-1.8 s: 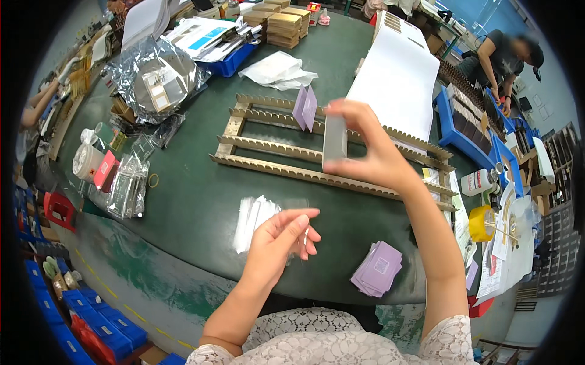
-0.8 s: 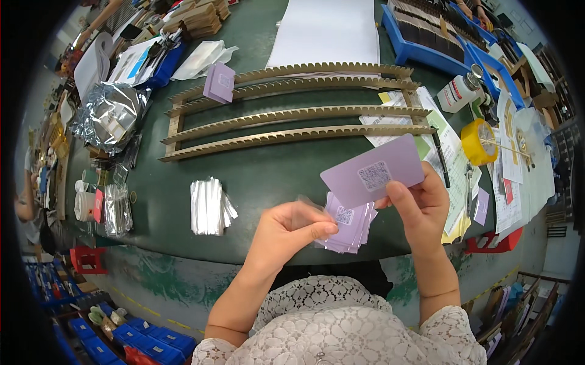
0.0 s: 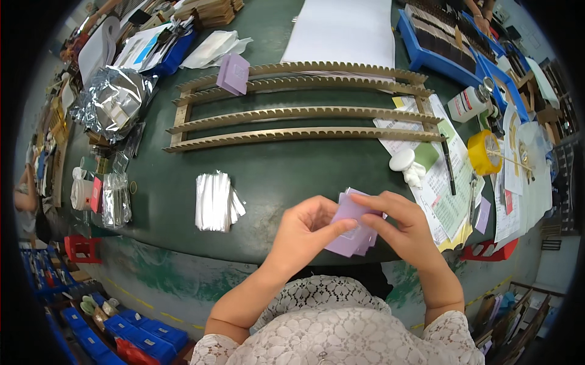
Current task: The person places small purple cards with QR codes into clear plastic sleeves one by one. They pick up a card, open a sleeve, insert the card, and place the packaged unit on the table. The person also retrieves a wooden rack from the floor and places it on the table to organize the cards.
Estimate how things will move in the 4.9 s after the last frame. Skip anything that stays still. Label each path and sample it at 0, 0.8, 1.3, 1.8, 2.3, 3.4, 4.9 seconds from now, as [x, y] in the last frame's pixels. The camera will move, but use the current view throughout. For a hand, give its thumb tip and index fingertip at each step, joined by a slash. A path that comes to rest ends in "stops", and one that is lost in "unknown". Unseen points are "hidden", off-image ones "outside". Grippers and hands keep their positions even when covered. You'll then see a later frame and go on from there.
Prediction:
purple QR code card: [237, 73] [242, 84] [325, 174] [372, 174] [374, 176] [347, 235] [354, 226]
bunch of clear plastic sleeves: [320, 222] [244, 206] [287, 205] [324, 224] [317, 227] [304, 230] [228, 237]
left hand: [350, 223]/[345, 217] [258, 199]/[263, 190] [308, 208]/[306, 189] [328, 215]/[336, 216] [324, 222]/[329, 211] [323, 221]/[321, 211] [256, 230]/[260, 220]
right hand: [367, 227]/[357, 196] [244, 115]/[231, 50] [355, 198]/[355, 154] [392, 184]/[390, 177] [394, 187]/[394, 179] [370, 222]/[362, 203] [256, 163]/[256, 142]

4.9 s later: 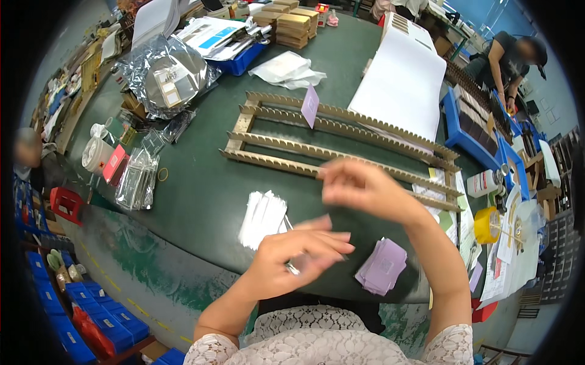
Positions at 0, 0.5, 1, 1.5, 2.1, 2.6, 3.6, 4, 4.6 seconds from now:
purple QR code card: [310, 106] [335, 152] [376, 228] [415, 234] [394, 240] [371, 271] [378, 262] stops
bunch of clear plastic sleeves: [297, 262] [289, 214] [337, 239] [358, 261] [360, 253] [363, 248] [271, 210] [332, 322] [382, 322]
empty tan slotted rack: [340, 145] [340, 145] [340, 145] [340, 145] [340, 145] [340, 145] [356, 151] [519, 260] hidden
left hand: [328, 261]/[335, 253] [303, 209]/[314, 203] [358, 245]/[359, 239] [376, 272]/[372, 265] [381, 259]/[371, 256] [380, 265]/[373, 260] [285, 168]/[291, 182] [372, 285]/[401, 257] [380, 330]/[383, 324]
right hand: [328, 199]/[325, 179] [330, 184]/[333, 122] [389, 254]/[403, 221] [431, 247]/[430, 243] [404, 265]/[408, 235] [400, 272]/[396, 255] [482, 201]/[473, 204] unknown

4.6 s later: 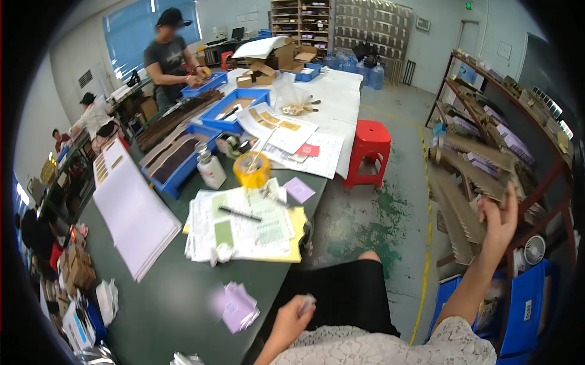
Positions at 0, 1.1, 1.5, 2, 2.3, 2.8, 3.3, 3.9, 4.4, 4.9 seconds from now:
bunch of clear plastic sleeves: [306, 305] [354, 178] [358, 162] [387, 105] [382, 99] [381, 77] [392, 76] [408, 61] [413, 63] [417, 65]
empty tan slotted rack: [468, 192] [427, 308] [450, 191] [431, 115] [430, 119] [433, 112] [424, 85] [420, 64] [422, 71] [427, 76]
left hand: [314, 308]/[311, 303] [360, 181]/[357, 185] [361, 164]/[360, 166] [391, 106]/[389, 108] [387, 101]/[384, 101] [383, 76]/[382, 78] [393, 76]/[393, 78] [409, 61]/[408, 62] [412, 63]/[412, 63] [411, 67]/[412, 67]
right hand: [491, 199]/[502, 177] [437, 302]/[435, 304] [453, 178]/[453, 181] [443, 114]/[443, 112] [433, 110]/[433, 112] [433, 104]/[435, 106] [425, 79]/[425, 80] [424, 62]/[424, 62] [424, 68]/[423, 67] [428, 72]/[428, 72]

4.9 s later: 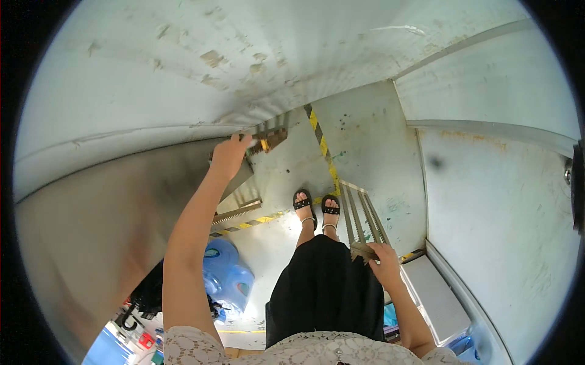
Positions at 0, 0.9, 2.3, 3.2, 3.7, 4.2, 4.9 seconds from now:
bunch of clear plastic sleeves: [261, 139] [320, 102] hidden [221, 253] hidden hidden hidden
empty tan slotted rack: [363, 222] [352, 225] [246, 128] stops
dark brown slotted rack: [261, 142] [310, 94] [315, 96] stops
empty tan slotted rack: [237, 206] hidden [232, 215] [248, 235] [241, 150] stops
left hand: [237, 152]/[244, 141] [307, 108]/[308, 100] [202, 238]/[199, 233] [231, 251]/[227, 251] [216, 151]/[221, 154] [272, 226]/[269, 223] [330, 310]/[333, 307]
right hand: [372, 261]/[372, 245] [359, 256]/[355, 240] [312, 194]/[305, 187] [363, 245]/[360, 241] [375, 252]/[373, 249] [337, 256]/[334, 252] outside/[325, 363]

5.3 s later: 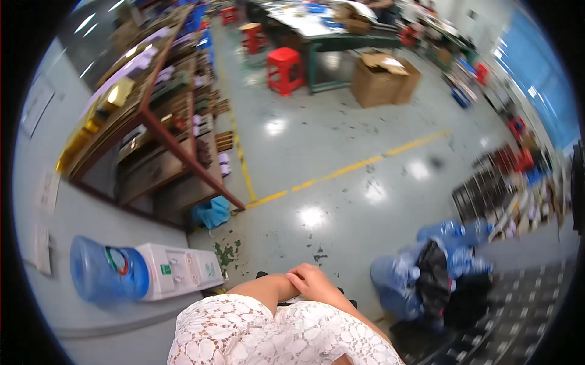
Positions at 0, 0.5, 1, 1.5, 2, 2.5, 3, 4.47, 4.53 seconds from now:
slotted rack filled with purple cards: hidden [170, 78] [170, 78] [170, 78] [187, 77] [196, 58] [225, 49] [254, 12] [256, 12]
left hand: [297, 282]/[295, 283] [311, 220]/[310, 223] [293, 165]/[294, 168] [256, 113]/[255, 116] [262, 94]/[265, 96] [211, 82]/[214, 80] [217, 70]/[218, 69] [240, 17]/[242, 15] [242, 15]/[244, 14]
right hand: [290, 274]/[292, 274] [306, 175]/[309, 181] [273, 118]/[274, 120] [223, 63]/[223, 67] [196, 77]/[198, 78] [221, 55]/[222, 56] [257, 39]/[258, 42] [271, 11]/[272, 12] [273, 10]/[273, 11]

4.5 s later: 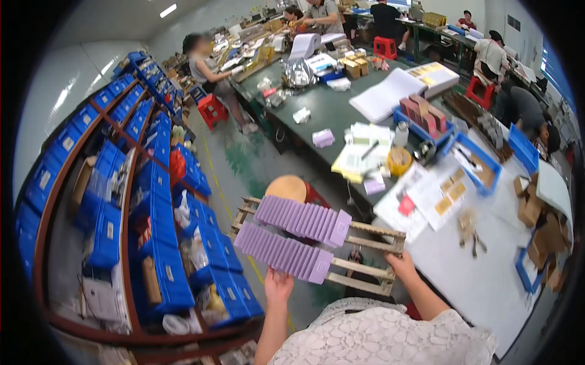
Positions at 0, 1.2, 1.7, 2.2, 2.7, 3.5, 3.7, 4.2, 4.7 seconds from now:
purple QR code card: hidden hidden [341, 111] [341, 111] [340, 110] [307, 124] [314, 124] [328, 126] [331, 128]
bunch of clear plastic sleeves: hidden hidden [281, 111] [280, 109] [283, 110] [298, 123] [304, 122] [307, 124] [315, 127]
slotted rack filled with purple cards: [313, 245] [343, 123] [346, 131] [342, 113] stops
left hand: [269, 264]/[275, 259] [314, 117]/[321, 116] [285, 108]/[288, 114] [282, 108]/[285, 113] [286, 106]/[290, 109] [300, 124]/[303, 128] [306, 123]/[309, 128] [310, 122]/[312, 126] [317, 129]/[317, 131]
right hand: [387, 254]/[386, 251] [378, 131]/[380, 135] [383, 138]/[387, 143] [341, 119]/[349, 104] [335, 117]/[347, 102] [305, 135]/[311, 120] [315, 132]/[315, 123] [328, 128]/[329, 129] [329, 132]/[332, 131]

